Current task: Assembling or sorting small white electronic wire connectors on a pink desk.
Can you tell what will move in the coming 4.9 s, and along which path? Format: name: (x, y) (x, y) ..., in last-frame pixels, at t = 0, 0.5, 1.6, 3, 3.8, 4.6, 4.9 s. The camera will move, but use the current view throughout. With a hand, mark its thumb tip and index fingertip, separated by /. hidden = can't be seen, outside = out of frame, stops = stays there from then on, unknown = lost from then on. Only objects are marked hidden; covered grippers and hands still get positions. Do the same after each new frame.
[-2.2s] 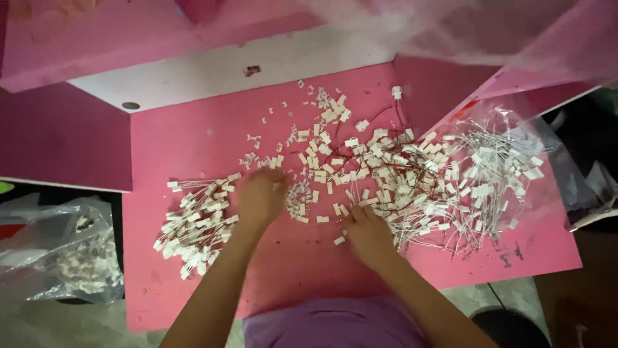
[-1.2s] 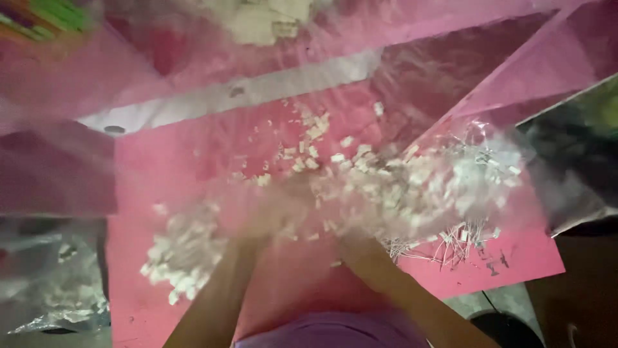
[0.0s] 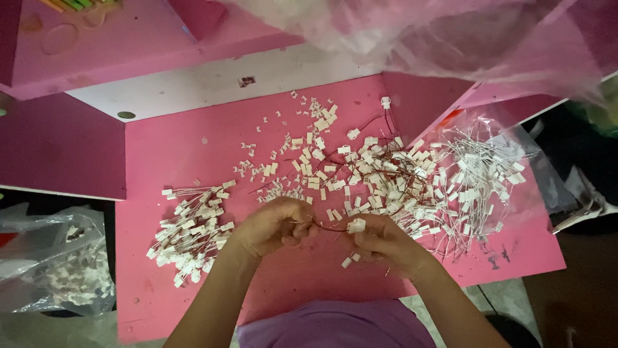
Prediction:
white plug with red wires: (353, 226) (352, 223) hidden (326, 269) (305, 267) (297, 273) (294, 272)
small white connector housing: (359, 238) (369, 246) hidden (348, 212) (351, 219) (353, 226) (352, 230)
left hand: (301, 217)/(301, 226) (335, 221)/(346, 211) (329, 205)/(333, 204) (342, 218)/(348, 233) (328, 231)/(325, 238) (334, 235)/(331, 245) (325, 233)/(323, 242)
right hand: (356, 235)/(344, 235) (360, 217)/(350, 233) (334, 236)/(326, 228) (357, 208)/(352, 209) (362, 224)/(350, 204) (355, 234)/(347, 221) (353, 240)/(345, 226)

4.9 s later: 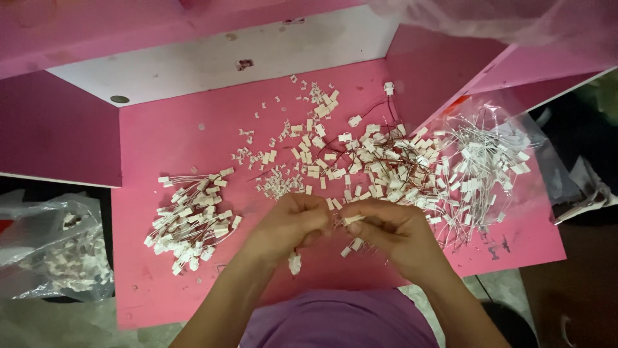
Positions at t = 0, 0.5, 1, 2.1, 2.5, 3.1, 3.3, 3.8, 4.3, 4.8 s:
white plug with red wires: (295, 262) (298, 262) (303, 256) (320, 253) (317, 232) (318, 231) (321, 231) (321, 225) (326, 225) (321, 230)
left hand: (326, 222)/(324, 231) (337, 229)/(339, 234) (332, 222)/(325, 237) (333, 216)/(334, 221) (333, 228)/(331, 219) (335, 231)/(333, 220) (340, 229)/(335, 222) (336, 222)/(333, 213) (264, 200)/(266, 201) (278, 205)/(277, 204)
right hand: (354, 229)/(347, 215) (356, 228)/(346, 215) (358, 230)/(347, 217) (356, 223)/(348, 209) (362, 219)/(351, 206) (356, 225)/(345, 214) (353, 223)/(342, 212) (353, 220)/(343, 207) (368, 216)/(359, 211) (356, 211)/(348, 216)

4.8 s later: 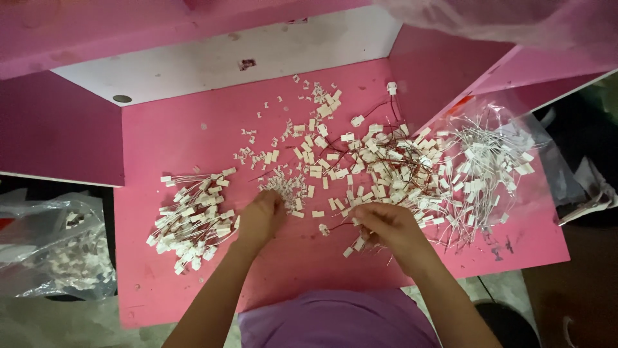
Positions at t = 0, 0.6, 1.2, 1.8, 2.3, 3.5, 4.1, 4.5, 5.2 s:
white plug with red wires: (324, 230) (321, 235) (318, 217) (326, 214) (321, 220) hidden (353, 275) (353, 287) (362, 253)
small white connector housing: (355, 220) (350, 224) (344, 220) (349, 214) (352, 213) hidden hidden (364, 251) (382, 208)
white plug with white wires: hidden hidden hidden hidden hidden hidden (342, 222) (340, 246) (322, 283)
left hand: (280, 205)/(279, 203) (281, 206)/(279, 206) (301, 202)/(297, 199) (343, 222)/(346, 207) (345, 220)/(347, 207) (345, 200)/(358, 191) (351, 206)/(349, 208) (350, 185)/(356, 188) (361, 216)/(373, 214)
right hand: (360, 212)/(351, 217) (354, 215)/(347, 220) (347, 220)/(343, 214) (363, 212)/(356, 209) (366, 210)/(365, 207) (411, 195)/(406, 210) (353, 223)/(347, 229) (353, 231)/(344, 228) (393, 197)/(387, 199)

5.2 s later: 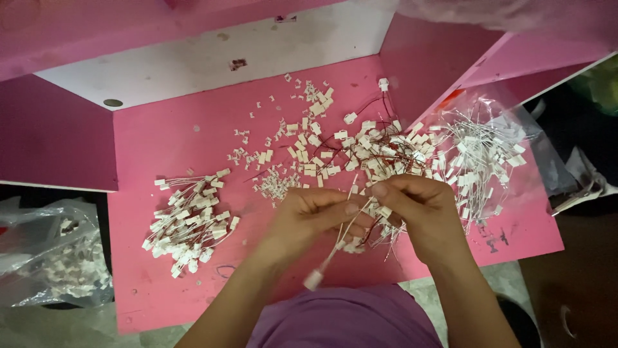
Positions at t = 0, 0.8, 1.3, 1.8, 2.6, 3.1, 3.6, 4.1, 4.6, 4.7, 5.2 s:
small white connector housing: (372, 200) (365, 202) hidden hidden hidden (344, 211) (344, 210) (345, 209) (345, 208) (343, 209) (360, 224)
white plug with white wires: (316, 276) (321, 277) (320, 244) (303, 252) (275, 265) (271, 252) (268, 239) hidden hidden hidden (313, 262)
left hand: (351, 209)/(363, 206) (355, 224)/(365, 211) (352, 213)/(351, 220) (349, 227)/(344, 234) (342, 224)/(338, 229) (339, 215)/(335, 220) (345, 217)/(333, 218) (339, 217)/(331, 218) (337, 216)/(334, 216) (336, 217)/(332, 219) (273, 208)/(271, 206)
right hand: (382, 189)/(377, 191) (371, 194)/(365, 192) (363, 194)/(362, 205) (370, 190)/(363, 200) (345, 208)/(342, 212) (354, 205)/(347, 201) (352, 206)/(346, 203) (348, 204)/(343, 202) (355, 200)/(347, 198) (350, 200)/(342, 203) (359, 215)/(358, 226)

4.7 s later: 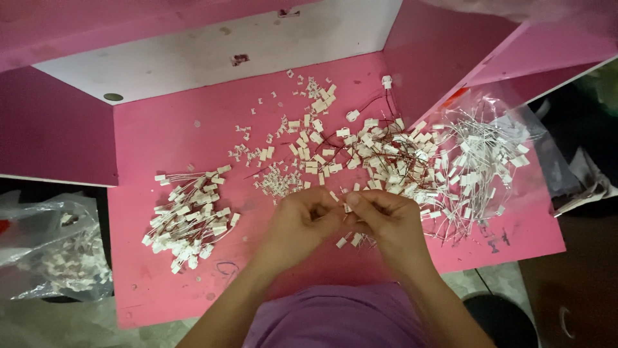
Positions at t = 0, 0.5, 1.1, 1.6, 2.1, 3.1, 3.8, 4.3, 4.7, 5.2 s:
small white connector housing: (348, 207) (364, 222) (347, 224) (339, 217) (342, 208) (345, 204) (341, 204) (222, 201) hidden hidden
white plug with white wires: hidden (316, 259) (304, 248) (319, 237) (320, 229) (322, 213) (261, 228) (228, 237) hidden hidden
small white connector housing: hidden hidden hidden hidden hidden hidden hidden (314, 210) (315, 212) (332, 207)
left hand: (340, 215)/(336, 217) (276, 204)/(274, 202) (272, 201)/(271, 198) (328, 204)/(330, 195) (335, 211)/(339, 198) (337, 214)/(338, 198) (338, 214)/(337, 199) (217, 210)/(214, 207) (262, 193)/(256, 186) (339, 131)/(341, 125)
right hand: (355, 198)/(346, 201) (363, 213)/(362, 224) (345, 211)/(348, 226) (339, 207)/(332, 211) (350, 196)/(348, 196) (356, 194)/(354, 197) (352, 195)/(351, 200) (378, 188)/(375, 184) (328, 218)/(318, 206) (329, 215)/(334, 201)

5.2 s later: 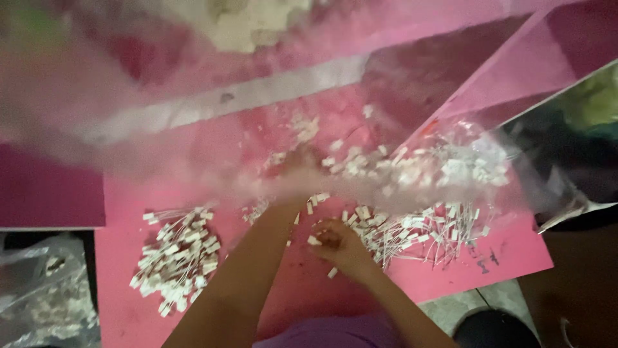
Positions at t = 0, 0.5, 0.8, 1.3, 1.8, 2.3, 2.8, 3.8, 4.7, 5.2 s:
white plug with red wires: hidden hidden hidden hidden (278, 294) (253, 301) (245, 297) (228, 288) (211, 316) (222, 321)
small white connector housing: (314, 240) (324, 242) (330, 244) (344, 248) hidden hidden hidden (251, 253) (265, 274) (260, 279)
left hand: (319, 164)/(321, 158) (335, 189)/(340, 173) (311, 178)/(307, 162) (324, 225)/(323, 212) (306, 256)/(310, 254) (289, 271)/(283, 279) (268, 275)/(271, 277) (255, 264)/(257, 269) (244, 289)/(237, 296) (249, 283)/(246, 292)
right hand: (312, 248)/(316, 233) (345, 199)/(347, 186) (375, 222)/(373, 211) (340, 246)/(334, 244) (316, 247)/(307, 252) (296, 258)/(292, 254) (291, 265)/(286, 263) (277, 253)/(269, 250) (278, 279)/(278, 255) (288, 268)/(277, 256)

